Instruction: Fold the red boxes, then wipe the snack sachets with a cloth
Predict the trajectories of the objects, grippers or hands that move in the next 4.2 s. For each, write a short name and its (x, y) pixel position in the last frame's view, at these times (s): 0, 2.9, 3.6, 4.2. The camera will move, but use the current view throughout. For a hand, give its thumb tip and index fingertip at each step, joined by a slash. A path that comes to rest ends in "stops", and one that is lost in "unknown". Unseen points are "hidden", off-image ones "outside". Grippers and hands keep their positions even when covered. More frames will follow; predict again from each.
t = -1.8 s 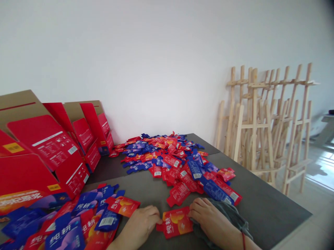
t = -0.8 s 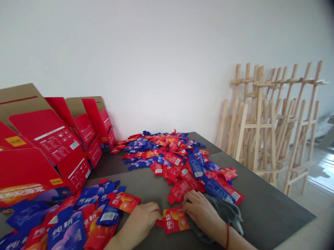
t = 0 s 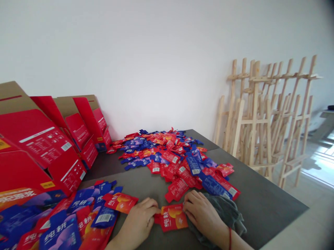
grey cloth: (224, 215) (224, 215) (220, 217) (218, 218)
red snack sachet: (173, 217) hidden (265, 199) (265, 199)
red snack sachet: (177, 189) (177, 189) (170, 197) (171, 218)
left hand: (154, 215)/(163, 217) (165, 207)/(171, 197) (156, 203)/(163, 196) (160, 211)/(155, 221)

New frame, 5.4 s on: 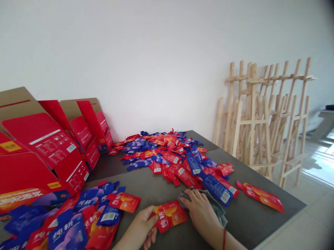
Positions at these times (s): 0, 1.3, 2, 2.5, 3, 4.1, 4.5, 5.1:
grey cloth: (204, 206) (208, 205) (208, 204) (209, 204) (207, 203) (200, 216) (210, 206) (212, 210)
red snack sachet: (170, 215) (134, 210) (129, 197) (124, 206) stops
red snack sachet: (157, 167) (157, 167) (157, 167) (157, 173) (171, 223) (173, 211) (175, 211) (173, 207)
left hand: (163, 213)/(162, 218) (122, 195)/(122, 188) (142, 189)/(140, 186) (152, 182)/(153, 184) (171, 194)/(174, 196) (172, 215)/(172, 210) (166, 217)/(172, 209) (168, 211)/(169, 210)
right hand: (190, 207)/(178, 199) (195, 205)/(185, 198) (194, 205)/(185, 199) (195, 207)/(185, 199) (195, 206)/(185, 199) (180, 221)/(170, 207) (197, 202)/(186, 195) (199, 211)/(185, 205)

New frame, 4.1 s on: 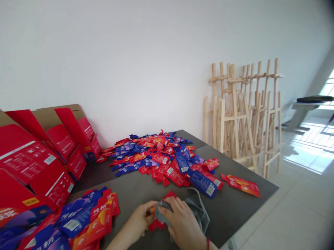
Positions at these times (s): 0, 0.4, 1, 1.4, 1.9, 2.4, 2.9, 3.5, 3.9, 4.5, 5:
grey cloth: (187, 212) (197, 202) (199, 205) (184, 205) (197, 196) (197, 202) (189, 203) (193, 199) stops
red snack sachet: (162, 212) (163, 211) (161, 208) (155, 215) (163, 207) (160, 209) (158, 215) (126, 208) (110, 205) (105, 220) (105, 220)
red snack sachet: hidden hidden hidden hidden hidden hidden (145, 170) (145, 170) (145, 170) (144, 169) (156, 185)
right hand: (169, 220)/(159, 208) (185, 200)/(176, 194) (187, 208)/(175, 204) (161, 217)/(155, 213) (180, 196)/(172, 192) (183, 203)/(172, 201) (168, 208)/(161, 204) (181, 201)/(172, 193) stops

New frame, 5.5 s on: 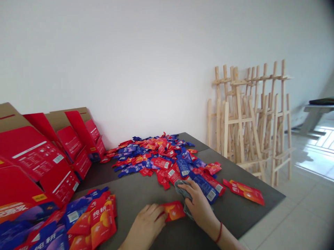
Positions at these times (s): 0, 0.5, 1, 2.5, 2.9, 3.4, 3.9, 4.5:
grey cloth: (188, 197) (196, 205) (197, 204) (199, 204) (193, 205) stops
red snack sachet: (173, 211) (169, 217) (166, 213) (163, 210) (163, 219) (106, 223) (105, 204) (113, 205)
left hand: (163, 222)/(167, 219) (157, 230)/(157, 218) (158, 224)/(159, 221) (158, 222)/(157, 220) (155, 231)/(157, 229) (96, 214)/(96, 210) (119, 218)/(124, 203) (165, 177)/(159, 172)
right hand: (189, 201)/(177, 188) (186, 212)/(175, 207) (188, 209)/(175, 194) (185, 204)/(175, 196) (177, 212)/(166, 205) (185, 207)/(173, 199) stops

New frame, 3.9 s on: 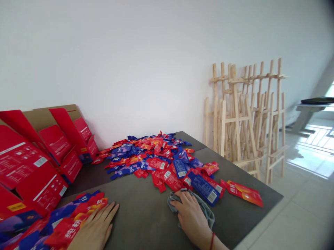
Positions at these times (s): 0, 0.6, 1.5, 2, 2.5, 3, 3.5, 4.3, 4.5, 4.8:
grey cloth: (193, 208) (192, 208) (193, 206) (194, 209) (190, 215) (199, 209) (193, 209) (194, 211) (198, 207) (186, 212)
red snack sachet: (159, 182) (160, 181) (161, 203) (162, 222) (153, 226) (162, 219) (158, 213) (158, 218) (159, 217) (153, 230)
left hand: (110, 225)/(117, 208) (161, 179)/(155, 174) unknown
right hand: (180, 211)/(169, 203) (181, 211)/(169, 203) (184, 210)/(171, 198) (181, 214)/(170, 204) (174, 234)/(158, 229) (190, 212)/(176, 202) (185, 211)/(173, 196) (182, 216)/(167, 209) (186, 208)/(173, 198) (164, 224)/(153, 222)

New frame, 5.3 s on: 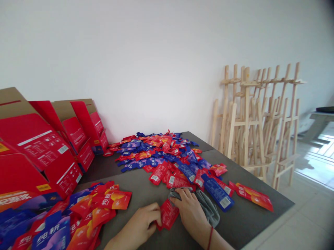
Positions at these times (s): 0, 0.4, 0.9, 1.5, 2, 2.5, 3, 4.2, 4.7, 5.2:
grey cloth: (197, 206) (204, 206) (203, 210) (199, 210) (200, 209) (201, 208) (202, 208) (202, 208) (201, 207) (202, 204)
red snack sachet: (168, 214) (171, 210) (169, 212) (166, 217) (170, 211) (151, 201) (117, 212) stops
red snack sachet: (158, 174) (158, 174) (158, 174) (158, 174) (158, 174) (158, 174) (158, 174) (150, 223) (163, 221) (169, 213)
left hand: (153, 228)/(160, 232) (155, 226)/(161, 228) (157, 226)/(162, 229) (150, 230)/(161, 228) (154, 225)/(160, 228) (141, 189)/(143, 191) (118, 191)/(122, 187) (150, 212)/(152, 213) (158, 209)/(156, 208) (165, 233)/(165, 200)
right hand: (178, 203)/(169, 199) (191, 206)/(178, 197) (187, 213)/(173, 208) (180, 213)/(168, 207) (185, 207)/(173, 200) (189, 208)/(178, 196) (188, 207)/(177, 197) (189, 207)/(178, 196) (189, 208)/(177, 197) (194, 209)/(178, 194)

